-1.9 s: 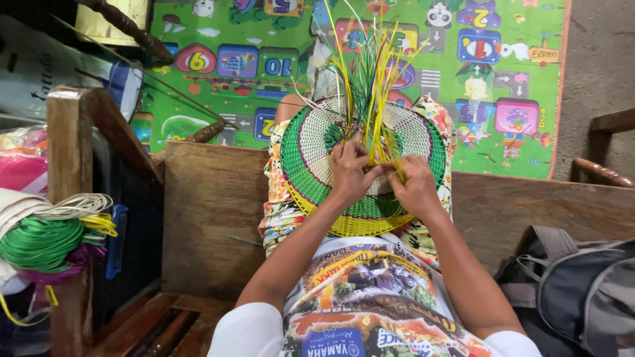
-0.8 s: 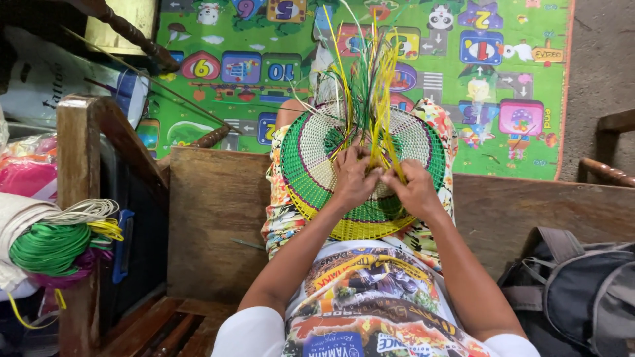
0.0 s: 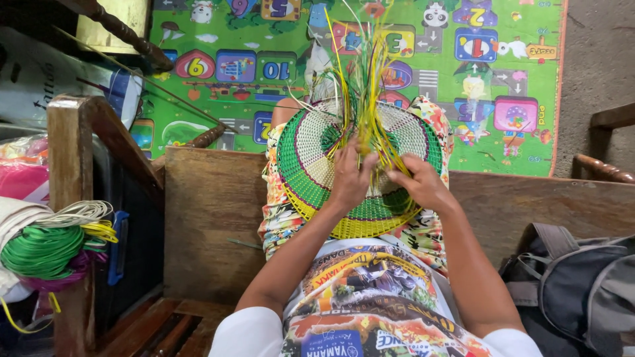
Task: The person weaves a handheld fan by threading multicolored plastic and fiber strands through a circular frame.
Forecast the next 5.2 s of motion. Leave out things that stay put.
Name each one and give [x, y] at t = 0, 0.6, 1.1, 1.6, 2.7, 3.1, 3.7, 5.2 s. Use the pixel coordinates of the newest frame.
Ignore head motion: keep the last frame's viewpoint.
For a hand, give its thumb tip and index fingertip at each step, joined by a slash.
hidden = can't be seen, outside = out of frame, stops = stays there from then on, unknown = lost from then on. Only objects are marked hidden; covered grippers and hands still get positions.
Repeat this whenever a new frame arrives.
left hand: [377, 157]/[373, 159] [383, 162]/[377, 157] [391, 162]/[379, 160] [383, 163]/[380, 162] [385, 153]/[374, 155] [391, 188]/[371, 178] [382, 175]/[374, 174] [388, 175]/[381, 164]
right hand: [390, 173]/[391, 172] [389, 171]/[383, 164] [418, 155]/[420, 159] [393, 169]/[393, 164] [393, 171]/[395, 164] [394, 207]/[400, 206] [383, 186]/[390, 185] [385, 183]/[389, 171]

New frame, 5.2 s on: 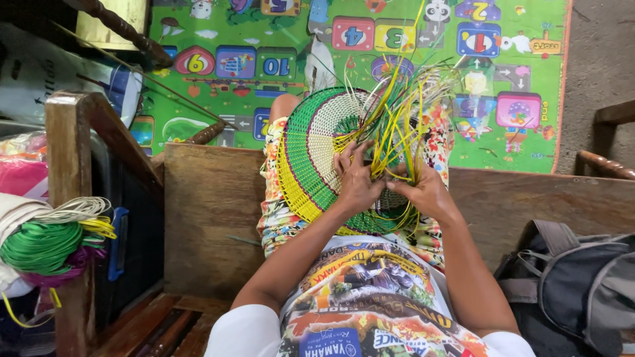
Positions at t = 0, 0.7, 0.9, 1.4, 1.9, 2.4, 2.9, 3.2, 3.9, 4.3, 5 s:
left hand: [390, 177]/[383, 166] [394, 174]/[380, 161] [390, 172]/[378, 162] [388, 167]/[386, 155] [399, 174]/[383, 163] [386, 171]/[379, 162] [388, 170]/[370, 147] [394, 172]/[377, 150] [389, 164]/[372, 140] [390, 171]/[376, 146] [394, 169]/[380, 174]
right hand: [387, 186]/[391, 173] [407, 184]/[417, 177] [409, 190]/[409, 179] [398, 174]/[397, 174] [422, 179]/[429, 177] [408, 179]/[404, 170] [406, 178]/[405, 173] [404, 175]/[402, 172] [408, 170]/[412, 164] [402, 175]/[409, 169] [406, 159]/[407, 172]

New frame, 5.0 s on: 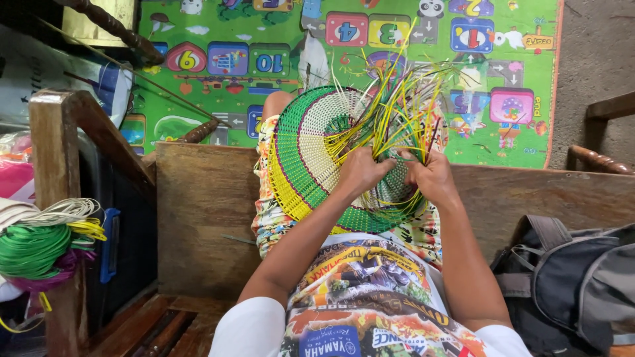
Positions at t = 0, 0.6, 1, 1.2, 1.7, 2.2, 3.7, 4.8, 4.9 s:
left hand: [390, 162]/[376, 168] [373, 154]/[365, 139] [381, 160]/[366, 137] [384, 156]/[374, 139] [384, 163]/[379, 159] [382, 155]/[370, 140] [386, 148]/[366, 129] [372, 139]/[369, 149] [373, 139]/[370, 148]
right hand: [402, 153]/[403, 165] [397, 158]/[399, 176] [394, 160]/[396, 170] [393, 169]/[390, 167] [408, 152]/[410, 156] [399, 159]/[405, 153] [388, 161]/[391, 155] [379, 153]/[397, 150] [378, 151]/[391, 151]

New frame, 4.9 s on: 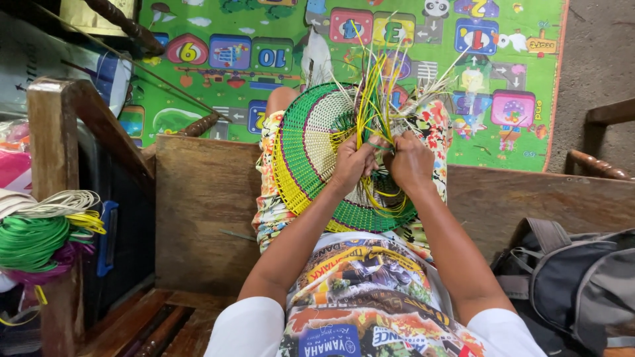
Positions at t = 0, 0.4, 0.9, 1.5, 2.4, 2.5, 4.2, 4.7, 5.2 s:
round green, cream and yellow woven fan with loose strands: [348, 157] [350, 157] [352, 156] [351, 156] [350, 157] [350, 157] [354, 155] [353, 159] [366, 145]
left hand: [378, 138]/[375, 147] [378, 141]/[376, 147] [391, 153]/[387, 147] [380, 141]/[379, 148] [376, 141]/[377, 150] [377, 140]/[378, 148] [363, 118]/[369, 126] [356, 88]/[361, 97] [143, 61]/[189, 55]
right hand: [382, 151]/[395, 151] [388, 152]/[402, 146] [395, 140]/[400, 141] [394, 140]/[402, 135] [381, 142]/[400, 141] [384, 144]/[401, 141] [464, 182]/[465, 143] [355, 151]/[364, 140] [421, 169]/[403, 182]

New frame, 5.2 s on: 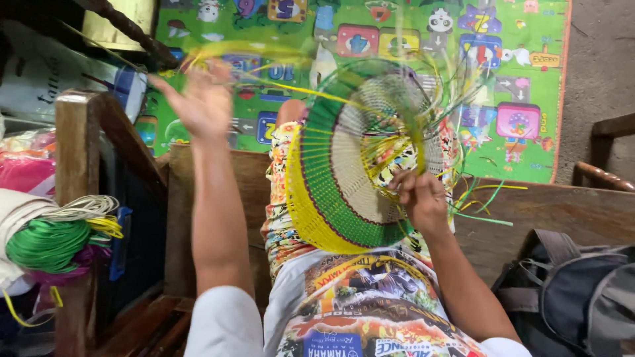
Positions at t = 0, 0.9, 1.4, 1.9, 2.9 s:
round green, cream and yellow woven fan with loose strands: [367, 156] [408, 178] [406, 177] [383, 159] [361, 134]
left hand: [158, 76]/[200, 70] [389, 172]/[392, 174] [276, 82]/[284, 93] [361, 122]/[393, 139] [330, 65]/[342, 88]
right hand: [422, 179]/[404, 192] [412, 196]/[419, 178] [403, 227]/[415, 227] [397, 216]/[398, 217] [538, 111]/[540, 116]

